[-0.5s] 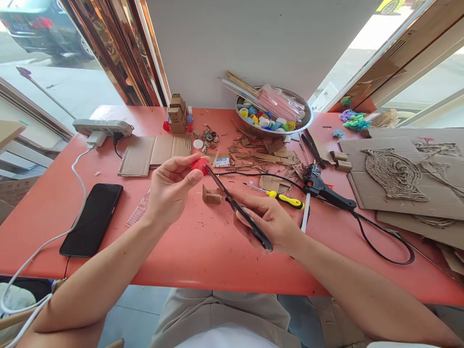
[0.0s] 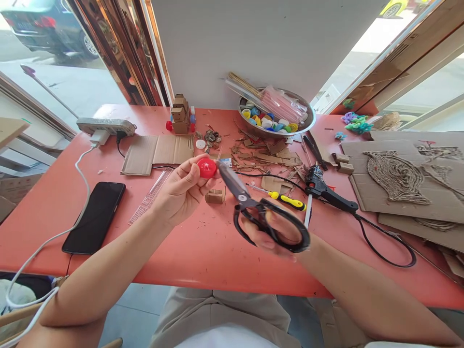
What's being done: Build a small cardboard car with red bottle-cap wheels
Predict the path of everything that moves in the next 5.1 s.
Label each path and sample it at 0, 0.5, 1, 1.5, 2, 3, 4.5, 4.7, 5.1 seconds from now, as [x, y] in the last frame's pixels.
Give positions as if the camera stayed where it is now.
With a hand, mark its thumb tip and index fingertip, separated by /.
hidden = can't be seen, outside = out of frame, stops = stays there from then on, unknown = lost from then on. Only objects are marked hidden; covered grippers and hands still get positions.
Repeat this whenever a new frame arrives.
black-handled scissors: [255, 209] [242, 212] [234, 204] [237, 199] [253, 201] [242, 201] [231, 227] [238, 230] [238, 230]
red bottle cap: [207, 168] [201, 162] [202, 165] [205, 164] [216, 180] [218, 181] [207, 172] [216, 183] [237, 212]
left hand: [209, 162]/[206, 158] [201, 147]/[202, 151] [199, 148]/[204, 162] [209, 161]/[201, 161] [230, 187]/[212, 170] [227, 184]/[205, 179] [209, 162]/[198, 168] [222, 178]/[205, 176] [247, 210]/[224, 196]
right hand: [267, 213]/[210, 208] [235, 210]/[217, 191] [233, 209]/[223, 196] [233, 211]/[237, 197] [236, 207]/[249, 205] [237, 205]/[241, 210] [249, 230]/[241, 234] unknown

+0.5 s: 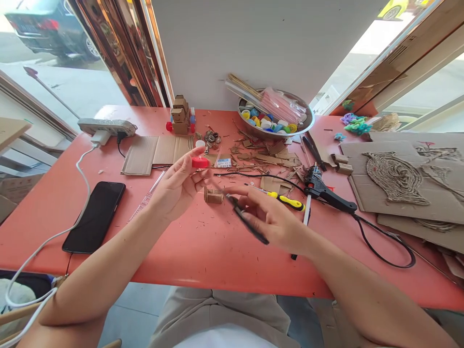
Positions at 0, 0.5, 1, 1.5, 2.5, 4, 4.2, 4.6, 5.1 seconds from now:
black-handled scissors: [241, 211] [233, 203] [236, 199] [251, 201] [240, 200] [230, 227] [237, 229] stops
red bottle cap: [200, 162] [201, 165] [204, 164] [215, 180] [217, 180] [206, 172] [215, 182] [236, 211] [244, 190]
left hand: [200, 147]/[201, 151] [198, 148]/[204, 162] [208, 161]/[201, 161] [229, 186]/[211, 170] [226, 183]/[204, 179] [208, 162]/[197, 168] [220, 177]/[204, 176] [245, 209]/[223, 196] [210, 188]/[213, 199]
right hand: [234, 209]/[216, 190] [232, 209]/[223, 196] [232, 210]/[236, 196] [235, 207]/[248, 205] [236, 204]/[241, 210] [248, 230]/[240, 234] unknown

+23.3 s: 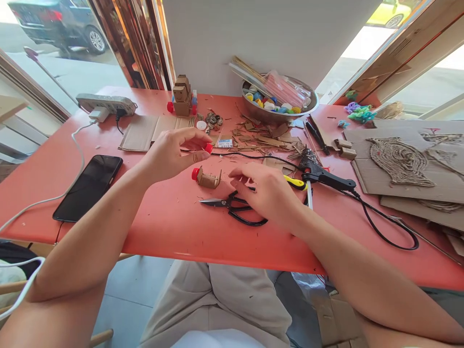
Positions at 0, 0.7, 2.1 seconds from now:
red bottle cap: [208, 148] [235, 169] [237, 168]
red bottle cap: [196, 174] [196, 174] [201, 186]
left hand: [209, 153]/[210, 146] [219, 178]/[223, 166] [215, 170]/[209, 183]
right hand: [227, 181]/[223, 184] [219, 177]/[239, 167] [232, 178]/[234, 162]

